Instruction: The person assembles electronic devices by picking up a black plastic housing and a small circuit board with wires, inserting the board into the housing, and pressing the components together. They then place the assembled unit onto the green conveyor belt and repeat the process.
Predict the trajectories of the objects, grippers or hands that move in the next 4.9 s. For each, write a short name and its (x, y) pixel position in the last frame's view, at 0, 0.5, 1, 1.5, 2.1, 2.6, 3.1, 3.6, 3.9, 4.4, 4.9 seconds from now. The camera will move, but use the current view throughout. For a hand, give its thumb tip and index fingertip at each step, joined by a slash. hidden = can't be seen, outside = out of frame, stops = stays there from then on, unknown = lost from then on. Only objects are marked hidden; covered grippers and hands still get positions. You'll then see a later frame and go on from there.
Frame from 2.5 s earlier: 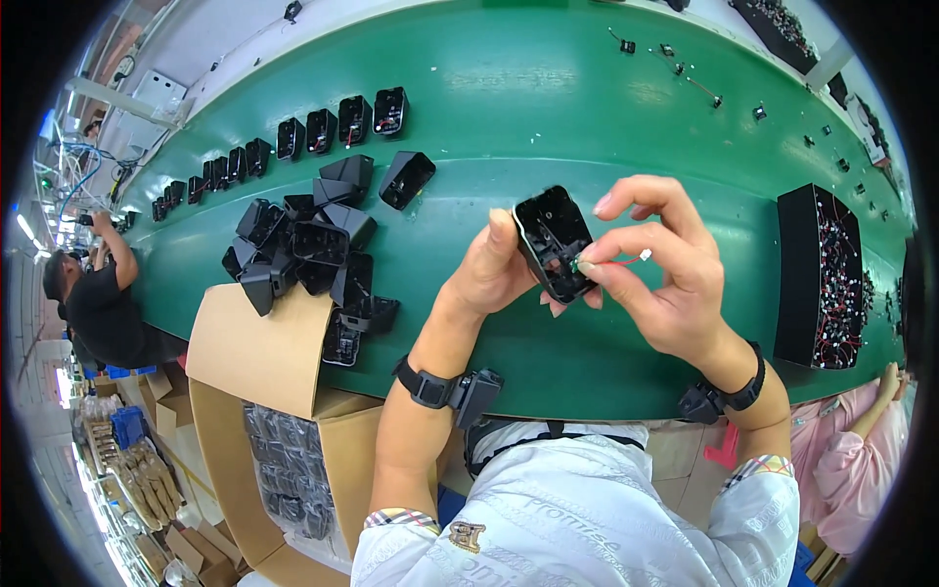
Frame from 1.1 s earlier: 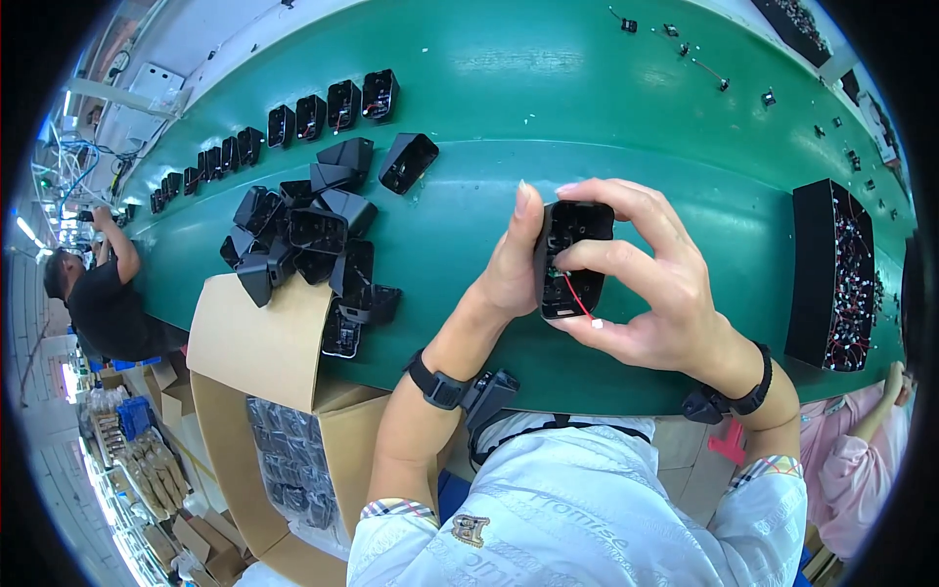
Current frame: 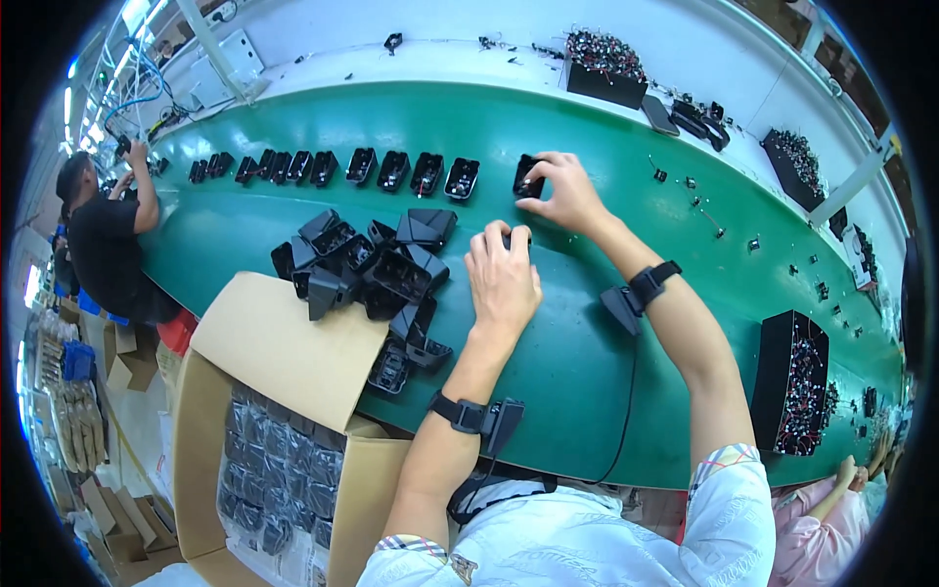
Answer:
black plastic housing: (528, 178) (482, 183) stops
black plastic housing: (514, 241) (518, 242) (562, 282) (612, 299) (632, 304) (633, 306) (633, 313) (644, 308) (640, 311) (628, 316) (603, 310)
small circuit board with wires: hidden hidden (649, 201) (623, 305) (620, 326) (622, 321) (618, 326) (621, 318) (635, 326) hidden hidden
left hand: (526, 269)/(522, 236) (530, 282)/(529, 228) (584, 301)/(572, 245) (619, 340)/(612, 264) (626, 344)/(617, 267) (628, 344)/(622, 271) (625, 348)/(632, 282) (632, 353)/(623, 265) (632, 356)/(637, 272) (643, 352)/(632, 273) (625, 332)/(612, 289)
right hand: (524, 207)/(531, 185) (566, 184)/(573, 154) (645, 207)/(645, 198) (635, 309)/(636, 301) (627, 331)/(632, 323) (630, 328)/(636, 319) (631, 337)/(632, 326) (629, 361)/(636, 314) (619, 366)/(631, 321) (647, 345)/(639, 337) (636, 304)/(609, 307)

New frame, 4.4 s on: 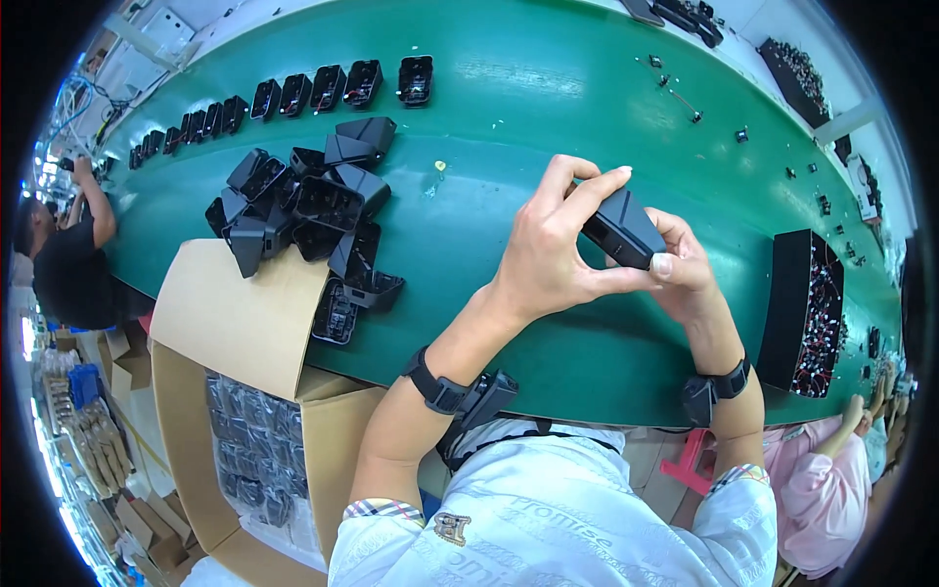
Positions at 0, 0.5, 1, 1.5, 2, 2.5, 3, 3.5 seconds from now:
black plastic housing: (622, 229) (581, 221) (599, 238) (592, 227) (550, 101) (512, 82) (490, 78) (490, 78)
black plastic housing: (377, 289) (377, 289) (377, 289) (377, 289) (377, 289) (377, 289) (377, 289) (427, 288)
small circuit board with wires: hidden hidden hidden hidden hidden (672, 69) (643, 80) (598, 243)
left hand: (642, 273)/(623, 172) (619, 247)/(597, 192) (617, 262)/(614, 211) (631, 261)/(609, 180) (582, 185)/(515, 95) (529, 165)/(507, 116) (509, 239)/(497, 210) (453, 312)/(430, 290)
right hand: (648, 265)/(637, 253) (631, 212)/(595, 215) (630, 225)/(600, 229) (640, 234)/(602, 181) (557, 137)/(557, 88) (497, 111)/(500, 72) (651, 87)/(646, 81) (597, 233)/(595, 220)

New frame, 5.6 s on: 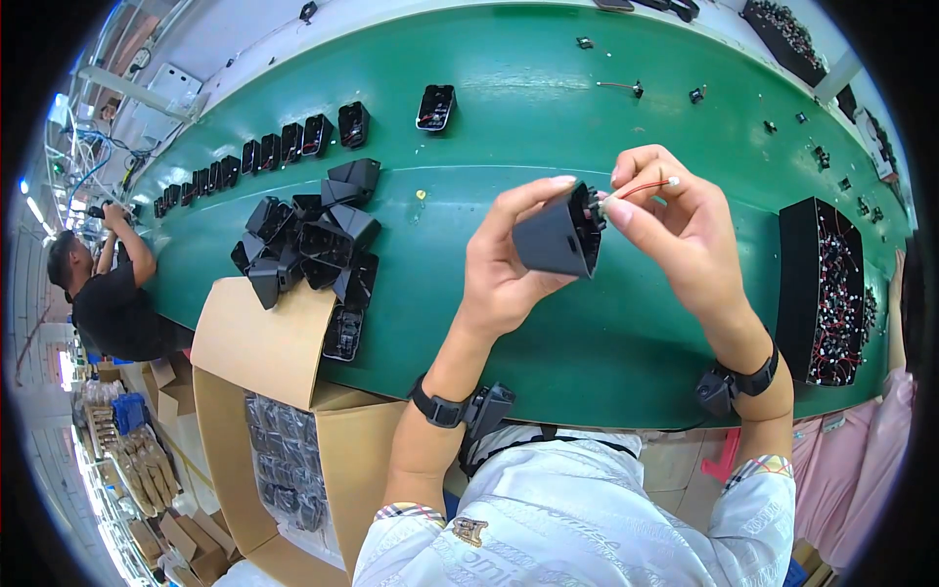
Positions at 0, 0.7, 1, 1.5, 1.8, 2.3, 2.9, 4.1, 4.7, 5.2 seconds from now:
black plastic housing: (559, 235) (578, 240) (588, 249) (575, 222) (606, 247) (598, 248) (525, 210) (418, 119) (409, 127) (409, 127)
black plastic housing: (357, 279) (357, 279) (357, 279) (357, 279) (357, 279) (357, 279) (357, 279) (358, 275) (456, 292) (549, 244)
small circuit board with wires: (597, 207) (606, 220) (612, 221) (589, 243) (596, 263) (587, 262) hidden hidden hidden hidden
small circuit board with wires: (637, 90) (637, 90) (637, 90) (637, 90) (637, 90) (637, 90) (637, 90) (637, 90) (621, 98) (625, 233)
left hand: (565, 259)/(553, 178) (594, 291)/(570, 193) (592, 284)/(567, 200) (516, 242)/(586, 225) (538, 251)/(604, 253) (540, 240)/(605, 238) (516, 202)/(585, 201) (388, 300)/(357, 283) (460, 298)/(441, 290) (544, 267)/(554, 209)
right hand: (614, 215)/(616, 211) (615, 240)/(630, 241) (607, 238)/(620, 237) (604, 257)/(590, 195) (590, 278)/(553, 208) (590, 279)/(548, 205) (594, 262)/(568, 181) (450, 137)/(453, 116) (613, 106)/(611, 88) (632, 223)/(630, 220)

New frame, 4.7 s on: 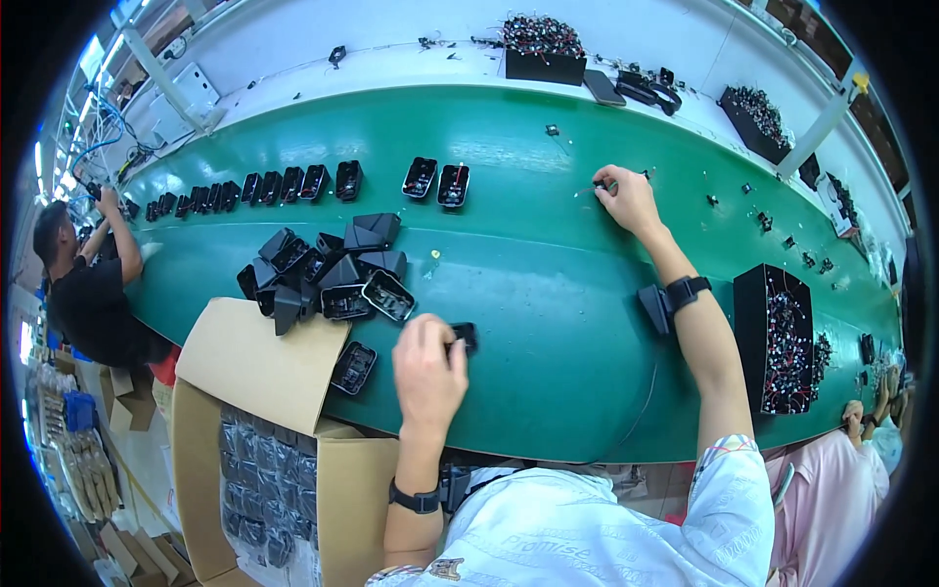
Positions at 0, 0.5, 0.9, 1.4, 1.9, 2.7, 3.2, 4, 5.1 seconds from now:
black plastic housing: (458, 340) (542, 304) (558, 300) (560, 303) (561, 307) (578, 329) (579, 315) (581, 327) (575, 308)
small circuit board with wires: (607, 185) (605, 295) (602, 299) (585, 323) (594, 313) (583, 344) (583, 335) (580, 350) hidden
left hand: (461, 346)/(447, 336) (535, 323)/(549, 275) (575, 314)/(581, 273) (581, 340)/(585, 315) (551, 331)/(552, 284) (573, 338)/(591, 296) (576, 322)/(584, 274) (571, 319)/(599, 293) (587, 292)/(578, 289)
right hand: (597, 191)/(598, 175) (609, 289)/(607, 287) (608, 301)/(610, 304) (598, 328)/(598, 317) (601, 316)/(601, 306) (588, 348)/(591, 340) (588, 353)/(586, 329) (589, 359)/(597, 345) (593, 349)/(596, 330)

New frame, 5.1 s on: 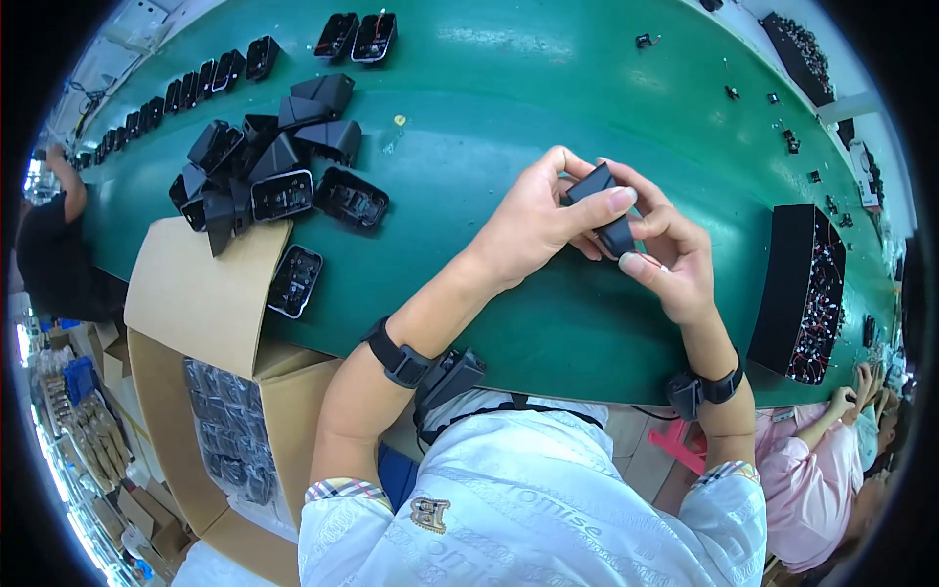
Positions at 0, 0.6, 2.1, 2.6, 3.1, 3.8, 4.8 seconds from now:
black plastic housing: (602, 211) (519, 50) (373, 39) stops
black plastic housing: (351, 198) hidden (443, 184) (600, 190) (540, 161) (585, 193) (596, 207)
small circuit board with wires: hidden hidden (538, 16) (606, 173) (594, 174) (586, 212) hidden
left hand: (620, 190)/(599, 182) (409, 184)/(379, 166) (466, 203)/(442, 175) (599, 213)/(586, 167) (564, 211)/(556, 121) (605, 253)/(607, 150) (627, 245)/(615, 186)
right hand: (615, 268)/(622, 243) (534, 91)/(538, 66) (546, 15)/(551, 15) (612, 177)/(611, 176) (606, 181)/(608, 175) (598, 224)/(611, 217) (606, 230)/(612, 222)

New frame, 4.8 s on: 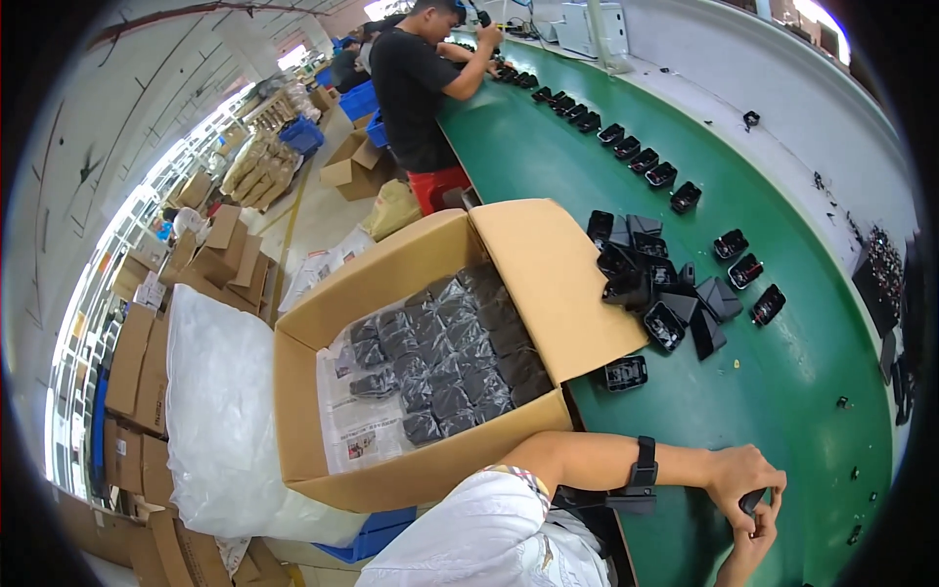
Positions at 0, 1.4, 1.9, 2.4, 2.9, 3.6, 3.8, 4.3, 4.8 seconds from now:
black plastic housing: (753, 499) (781, 469) (803, 347) (796, 317) stops
black plastic housing: hidden hidden hidden hidden (681, 278) (732, 342) (720, 354) (742, 492) (756, 479)
small circuit board with wires: (842, 401) (842, 401) (842, 401) (842, 401) (803, 449) (762, 522) (764, 511) (755, 502) (765, 508)
left hand: (743, 530)/(768, 497) (780, 493)/(795, 454) (761, 356)/(770, 332) (726, 326)/(726, 290) (721, 326)/(720, 285) (726, 386)/(749, 360) (719, 383)/(740, 349) (743, 514)/(766, 492) (761, 486)/(778, 454)
right hand: (742, 515)/(745, 515) (768, 492)/(774, 485) (783, 360)/(794, 350) (805, 355)/(822, 333) (811, 439)/(806, 441) (781, 513)/(770, 515) (780, 514)/(774, 507) (759, 513)/(765, 507) (763, 518)/(766, 511)

